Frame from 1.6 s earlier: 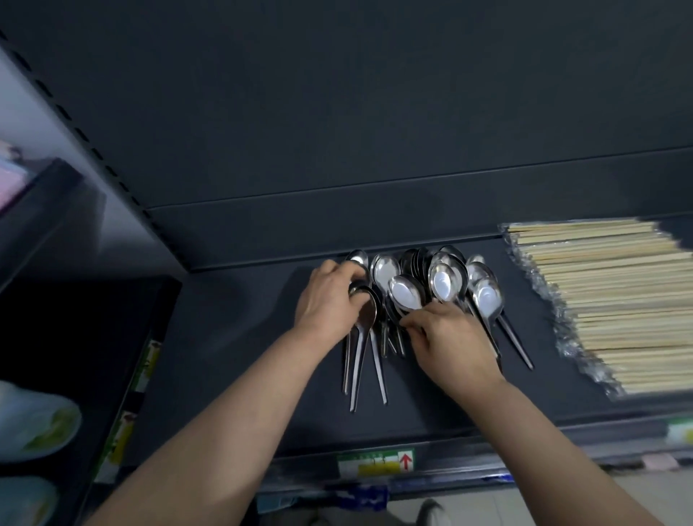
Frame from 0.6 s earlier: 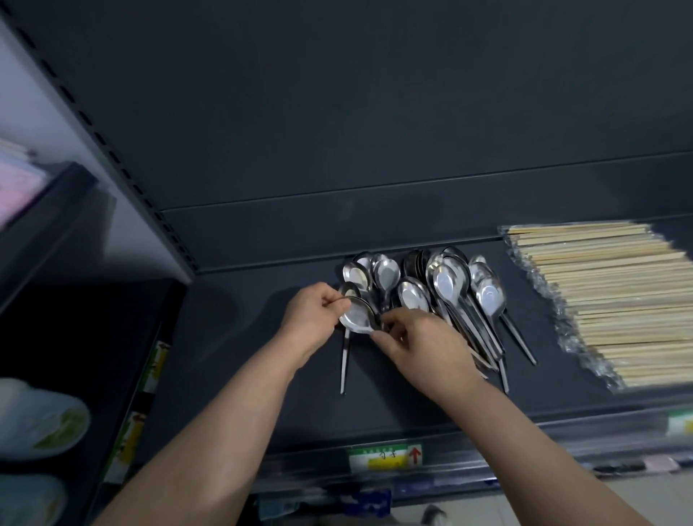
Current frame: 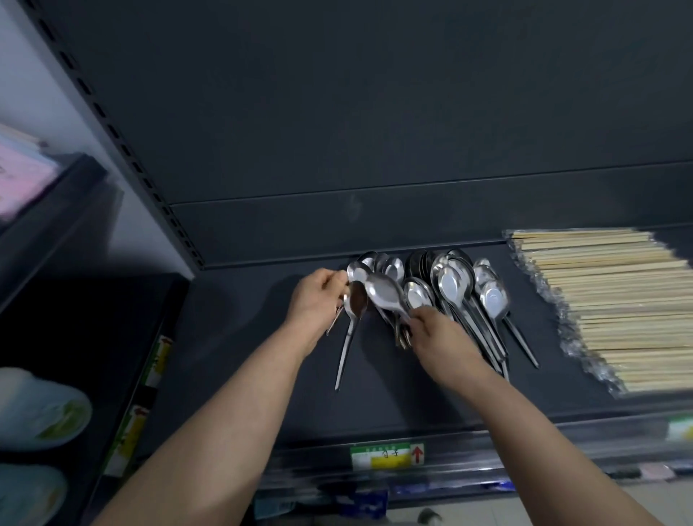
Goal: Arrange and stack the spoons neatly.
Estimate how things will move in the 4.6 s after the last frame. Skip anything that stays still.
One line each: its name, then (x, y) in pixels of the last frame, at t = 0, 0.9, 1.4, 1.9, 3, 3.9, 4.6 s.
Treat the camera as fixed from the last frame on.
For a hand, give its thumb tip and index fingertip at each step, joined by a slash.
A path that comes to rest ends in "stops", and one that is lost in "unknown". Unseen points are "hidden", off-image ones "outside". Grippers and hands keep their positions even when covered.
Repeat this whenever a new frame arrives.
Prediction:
bunch of steel spoons: (404, 311) (346, 308) (271, 312) (282, 305) (267, 300) stops
bunch of steel spoons: (423, 300) (423, 300) (423, 300) (423, 300) (439, 326) (438, 315) (409, 306)
left hand: (342, 273)/(349, 282) (303, 285)/(301, 285) (225, 316)/(226, 319) (238, 306)/(228, 305) (414, 289)/(405, 285) (407, 296)/(402, 281) (376, 285)/(369, 258)
right hand: (412, 317)/(407, 328) (358, 314)/(343, 323) (303, 305)/(297, 298) (325, 302)/(324, 283) (475, 327)/(460, 321) (429, 304)/(429, 313) (409, 292)/(405, 311)

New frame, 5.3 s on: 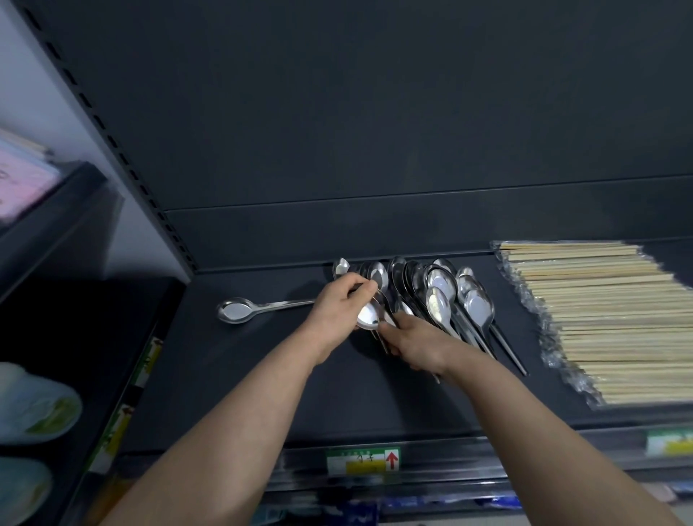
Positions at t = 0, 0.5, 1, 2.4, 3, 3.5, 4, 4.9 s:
bunch of steel spoons: (383, 323) (375, 336) (359, 328) (292, 305) (260, 304) stops
bunch of steel spoons: (448, 323) (448, 323) (448, 323) (448, 323) (448, 323) (456, 327) (469, 316) (476, 312)
left hand: (374, 282)/(377, 294) (353, 297)/(361, 278) (328, 319)/(339, 309) (277, 300)/(282, 291) (397, 299)/(396, 304) (431, 281)/(421, 279) (445, 276)/(445, 282) (439, 265)/(438, 275)
right hand: (375, 321)/(382, 334) (374, 346)/(359, 331) (362, 339)/(351, 339) (330, 321)/(318, 311) (471, 323)/(465, 318) (471, 321)/(473, 318) (477, 316)/(467, 309) (487, 298)/(475, 308)

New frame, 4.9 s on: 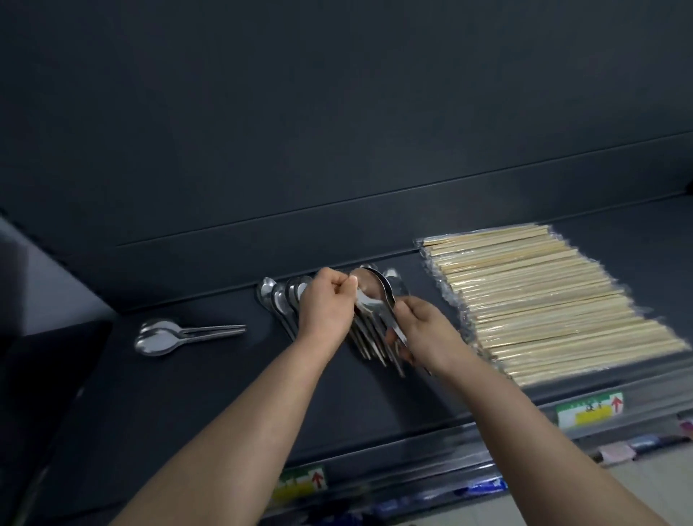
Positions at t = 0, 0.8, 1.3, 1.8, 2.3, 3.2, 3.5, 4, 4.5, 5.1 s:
bunch of steel spoons: (390, 316) (189, 364) (180, 347) stops
bunch of steel spoons: hidden (294, 317) (294, 317) (294, 317) (302, 317) (289, 316) (298, 312) (312, 318) (263, 346) (189, 355)
left hand: (350, 274)/(351, 283) (152, 364)/(147, 362) (145, 343)/(129, 338) (259, 320)/(262, 318) (301, 288)/(287, 295) (280, 281)/(267, 303) (307, 298)/(290, 301) (301, 295)/(296, 298) (234, 329)/(226, 331) (149, 358)/(140, 361)
right hand: (394, 301)/(384, 313) (233, 354)/(222, 353) (240, 352)/(222, 344) (321, 345)/(308, 341) (330, 326)/(325, 315) (343, 313)/(335, 308) (348, 312)/(340, 302) (322, 312)/(308, 315) (254, 356)/(254, 354) (225, 346)/(211, 345)

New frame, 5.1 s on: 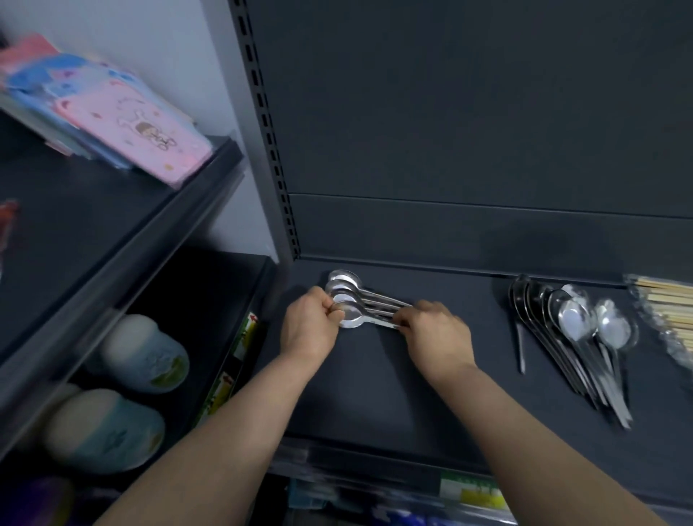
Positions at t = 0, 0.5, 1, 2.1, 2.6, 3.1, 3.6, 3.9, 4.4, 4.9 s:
bunch of steel spoons: (368, 319) (389, 323) (379, 319) stops
bunch of steel spoons: (585, 344) (585, 344) (585, 344) (602, 346) (623, 325) (603, 350) (444, 336) (379, 334) (373, 324) (390, 326)
left hand: (339, 309)/(333, 310) (378, 303)/(381, 297) (553, 329)/(548, 315) (590, 303)/(585, 305) (593, 279)/(603, 281) (583, 309)/(588, 304) (400, 326)/(408, 324) (340, 323)/(343, 325) (342, 302)/(341, 293) (498, 326)/(500, 322)
right hand: (411, 323)/(395, 316) (448, 358)/(431, 343) (599, 398)/(595, 384) (609, 381)/(619, 364) (633, 325)/(609, 323) (594, 364)/(571, 342) (479, 349)/(453, 339) (430, 343)/(402, 330) (425, 349)/(410, 335) (565, 361)/(552, 352)

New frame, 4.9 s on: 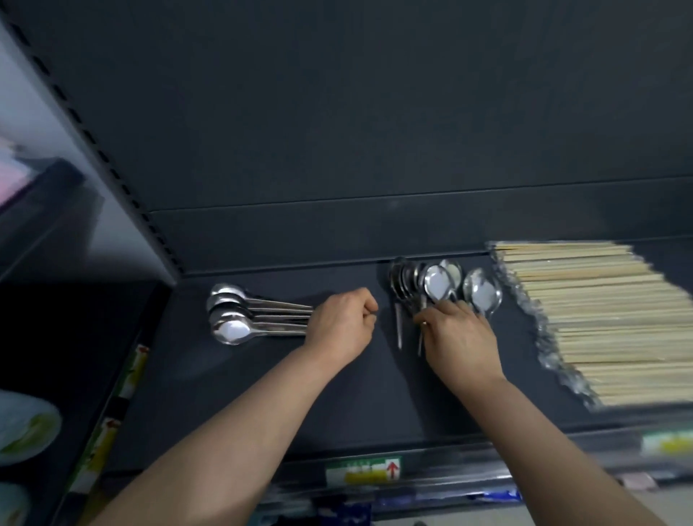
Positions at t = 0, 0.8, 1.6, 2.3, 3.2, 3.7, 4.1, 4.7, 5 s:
bunch of steel spoons: (483, 304) (479, 315) (482, 304) (354, 319) (286, 339) (262, 338) stops
bunch of steel spoons: hidden hidden hidden (454, 294) (454, 294) (454, 294) (474, 297) (526, 301) (520, 302)
left hand: (371, 310)/(374, 306) (495, 285)/(488, 270) (461, 262)/(466, 258) (327, 299)/(323, 308) (269, 314)/(261, 307) (397, 301)/(395, 295) (423, 290)/(423, 289) (469, 307)/(442, 280) (458, 313)/(449, 304)
right hand: (431, 330)/(421, 324) (518, 316)/(506, 306) (487, 294)/(481, 306) (385, 325)/(374, 325) (329, 328)/(318, 327) (460, 310)/(456, 305) (480, 313)/(484, 306) (520, 308)/(520, 306) (514, 319)/(515, 309)

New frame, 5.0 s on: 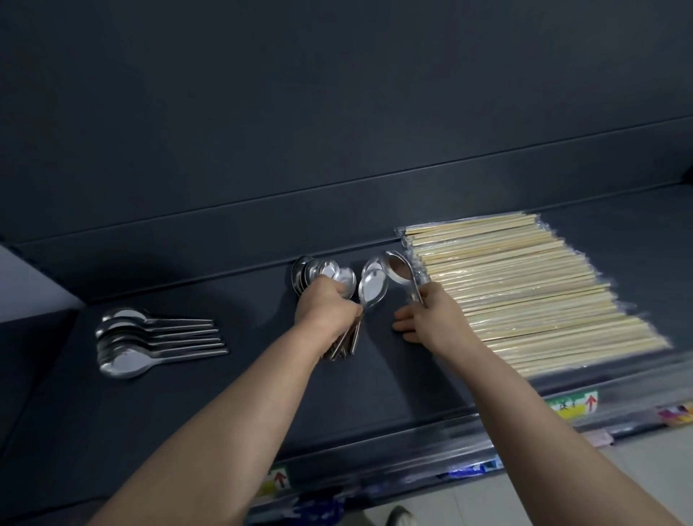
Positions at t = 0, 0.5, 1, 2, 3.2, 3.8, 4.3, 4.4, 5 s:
bunch of steel spoons: (415, 289) (380, 301) (320, 316) (155, 361) (164, 362) stops
steel spoon: hidden hidden (366, 297) (366, 297) (378, 296) (389, 287) (388, 297) (391, 293) (392, 290)
steel spoon: hidden hidden (341, 308) (341, 308) (341, 308) (365, 305) (384, 298) (388, 294) (390, 291)
left hand: (358, 308)/(349, 299) (376, 304)/(363, 292) (292, 299)/(288, 299) (106, 364)/(102, 365) (322, 291)/(319, 279) (348, 271)/(346, 270) (321, 263)/(316, 271) (317, 264)/(309, 264) (334, 284)/(322, 286)
right hand: (411, 306)/(407, 297) (387, 297)/(381, 285) (315, 320)/(316, 334) (192, 362)/(180, 347) (382, 306)/(393, 292) (389, 292)/(381, 284) (385, 296)/(378, 294) (394, 292)/(384, 291) (392, 295)/(383, 294)

